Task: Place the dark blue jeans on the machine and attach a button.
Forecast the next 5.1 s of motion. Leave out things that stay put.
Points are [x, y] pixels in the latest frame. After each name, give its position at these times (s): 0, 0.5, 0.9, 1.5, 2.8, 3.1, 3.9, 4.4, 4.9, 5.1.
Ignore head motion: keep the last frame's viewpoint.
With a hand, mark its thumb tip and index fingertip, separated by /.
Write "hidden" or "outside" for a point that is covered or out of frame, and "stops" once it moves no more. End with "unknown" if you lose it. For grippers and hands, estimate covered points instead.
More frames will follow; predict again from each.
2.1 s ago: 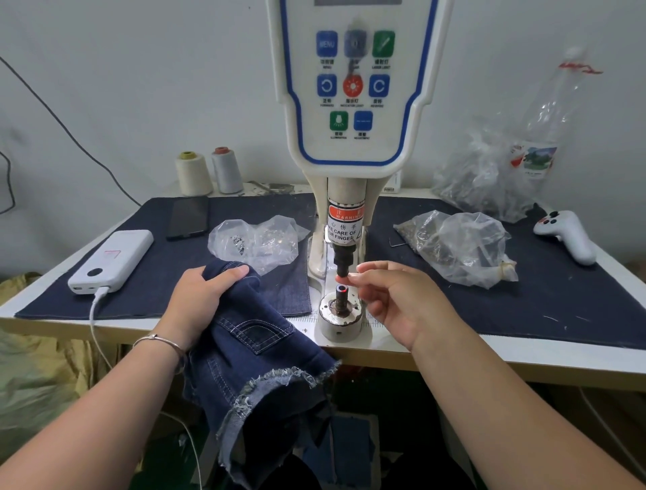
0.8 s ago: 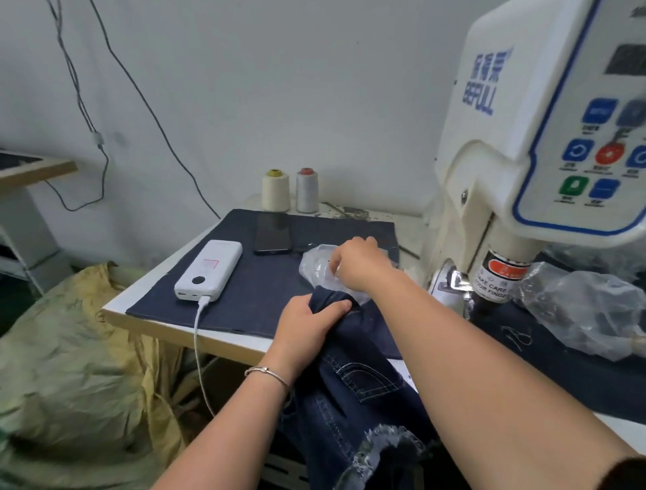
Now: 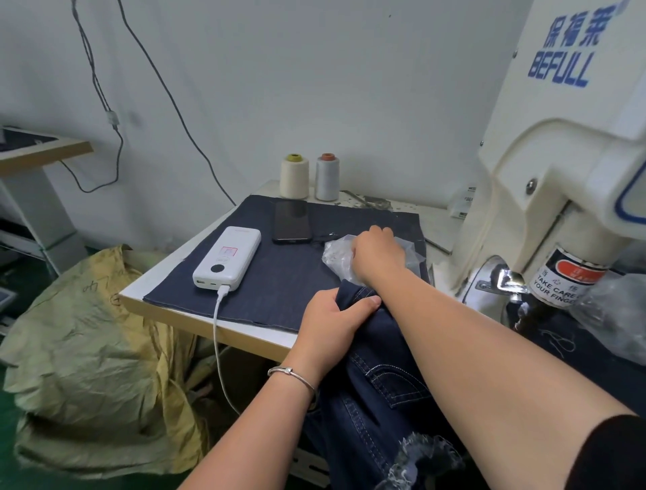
dark blue denim shorts: [378, 399] [380, 402] [379, 404] [379, 403] [380, 406] [382, 407] outside outside outside [531, 481]
left hand: [376, 297]/[371, 315] [378, 295]/[368, 314] [376, 296]/[370, 315] [378, 297]/[373, 313] [370, 292]/[366, 308] [370, 293]/[368, 308] [512, 443]/[455, 416] outside [575, 420]/[508, 425] [503, 345]/[471, 375]
right hand: [361, 250]/[360, 242] [362, 256]/[362, 245] [364, 256]/[362, 244] [360, 256]/[357, 243] [508, 338]/[516, 346] [511, 341]/[516, 344] [576, 459]/[575, 422] outside [631, 407]/[585, 409] [567, 350]/[552, 366]

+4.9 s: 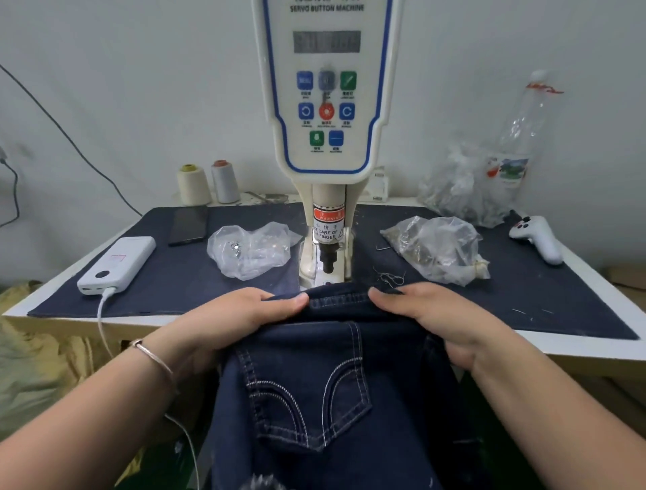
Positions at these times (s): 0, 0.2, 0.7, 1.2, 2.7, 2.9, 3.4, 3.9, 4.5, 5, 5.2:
dark blue denim shorts: [333, 394] [339, 373] [329, 362] [327, 366] [334, 373] [334, 373] [329, 372] [327, 357] [316, 389] [355, 432] [351, 439]
small metal button: hidden hidden hidden hidden hidden hidden [329, 285] [329, 275] [322, 323] hidden hidden
left hand: [316, 310]/[309, 334] [312, 281]/[304, 312] [298, 266]/[269, 297] [302, 273]/[271, 300] [293, 280]/[285, 291] [293, 279]/[285, 291] [292, 280]/[284, 290] [290, 253]/[273, 280] [283, 296]/[291, 309] [334, 385]/[345, 346] [312, 402]/[327, 392]
right hand: [365, 298]/[358, 311] [358, 276]/[359, 292] [348, 260]/[374, 279] [346, 271]/[367, 288] [364, 266]/[367, 285] [364, 267]/[367, 285] [364, 267]/[367, 286] [366, 243]/[376, 264] [350, 294]/[348, 309] [312, 346]/[335, 343] [345, 410]/[337, 370]

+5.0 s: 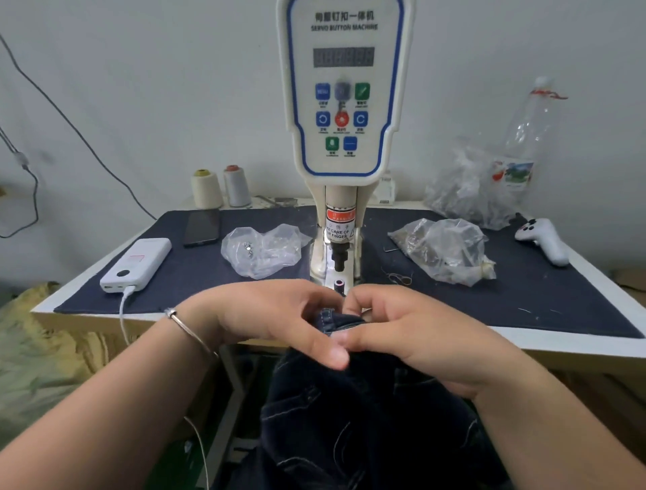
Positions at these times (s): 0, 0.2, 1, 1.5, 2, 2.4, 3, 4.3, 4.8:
dark blue denim shorts: [368, 414] [365, 420] [377, 402] [289, 360] [272, 355] [268, 353] [268, 355] [272, 361] [272, 363]
left hand: [349, 370]/[357, 338] [328, 388]/[342, 377] [284, 362]/[311, 350] [266, 270]/[280, 278] [268, 277]/[265, 289] stops
right hand: [327, 335]/[349, 333] [360, 392]/[351, 358] [386, 327]/[378, 323] [447, 265]/[441, 266] [442, 260]/[443, 268] [441, 262]/[443, 272] [436, 259]/[437, 265] [382, 281]/[378, 276] [374, 285]/[370, 277]

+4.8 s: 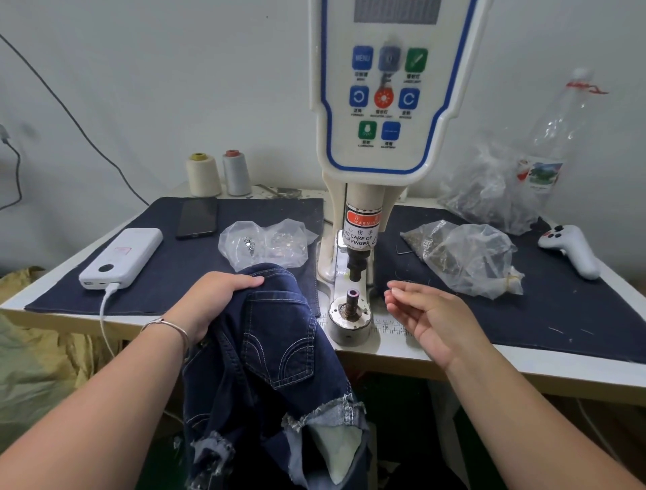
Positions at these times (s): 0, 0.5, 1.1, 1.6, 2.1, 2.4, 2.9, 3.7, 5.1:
small metal button: [388, 290] [353, 284] [354, 281] hidden hidden hidden hidden hidden hidden
right hand: [392, 296]/[387, 286] [353, 287]/[360, 277] [357, 290]/[364, 284] [380, 297]/[383, 288] [259, 233]/[254, 229] [259, 243]/[256, 233] [261, 240]/[258, 233] [261, 239]/[253, 240] [268, 233]/[262, 240]

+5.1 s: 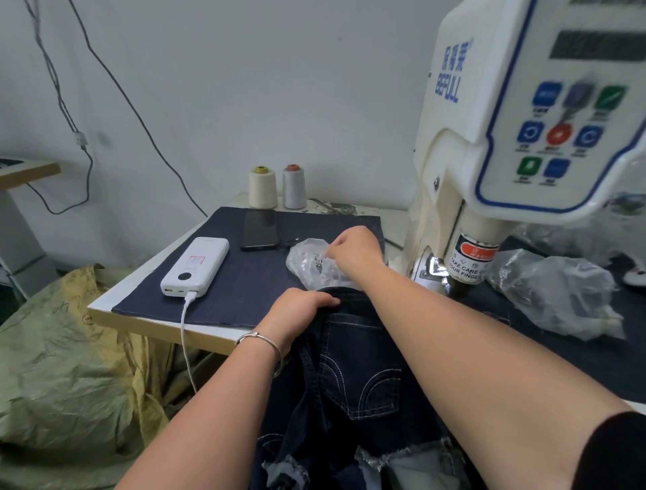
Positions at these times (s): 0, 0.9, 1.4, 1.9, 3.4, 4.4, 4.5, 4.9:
dark blue denim shorts: [348, 394] [346, 404] [344, 407] [345, 406] outside [456, 418] [455, 416] [446, 420]
left hand: [340, 301]/[338, 308] [338, 306]/[341, 314] [339, 302]/[342, 309] [340, 302]/[342, 309] [492, 438]/[460, 437] [414, 289]/[408, 309] [412, 287]/[401, 300] [410, 304]/[381, 317]
right hand: [339, 251]/[332, 257] [401, 361]/[402, 368] [444, 316]/[449, 321] [444, 315]/[449, 319] outside/[439, 449] [471, 297]/[483, 313] [469, 293]/[483, 314] [463, 304]/[492, 332]

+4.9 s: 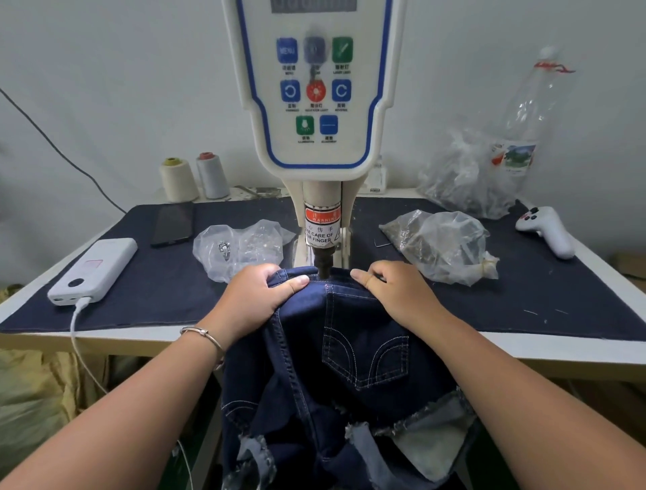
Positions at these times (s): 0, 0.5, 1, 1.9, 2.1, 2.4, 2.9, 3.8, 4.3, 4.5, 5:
dark blue denim shorts: [338, 379] [335, 380] [332, 381] [333, 381] [332, 381] [332, 382] [333, 375] [319, 431] [310, 418] [256, 385] [257, 360]
small metal button: hidden hidden hidden [327, 290] [327, 290] [326, 290] [313, 292] [239, 399] hidden hidden hidden
left hand: [304, 276]/[276, 294] [288, 278]/[276, 296] [292, 294]/[271, 307] [291, 290]/[274, 307] [291, 289]/[274, 307] [290, 287]/[273, 304] [283, 279]/[270, 296] [230, 345]/[260, 342] [254, 362]/[289, 334] [203, 291]/[214, 295] [262, 280]/[263, 283]
right hand: [351, 269]/[378, 291] [364, 266]/[379, 289] [365, 272]/[375, 285] [372, 274]/[380, 290] [374, 276]/[380, 292] [373, 274]/[381, 292] [380, 326]/[369, 313] [332, 327]/[328, 325] [351, 324]/[344, 297] [425, 279]/[420, 273] [434, 251]/[428, 253]

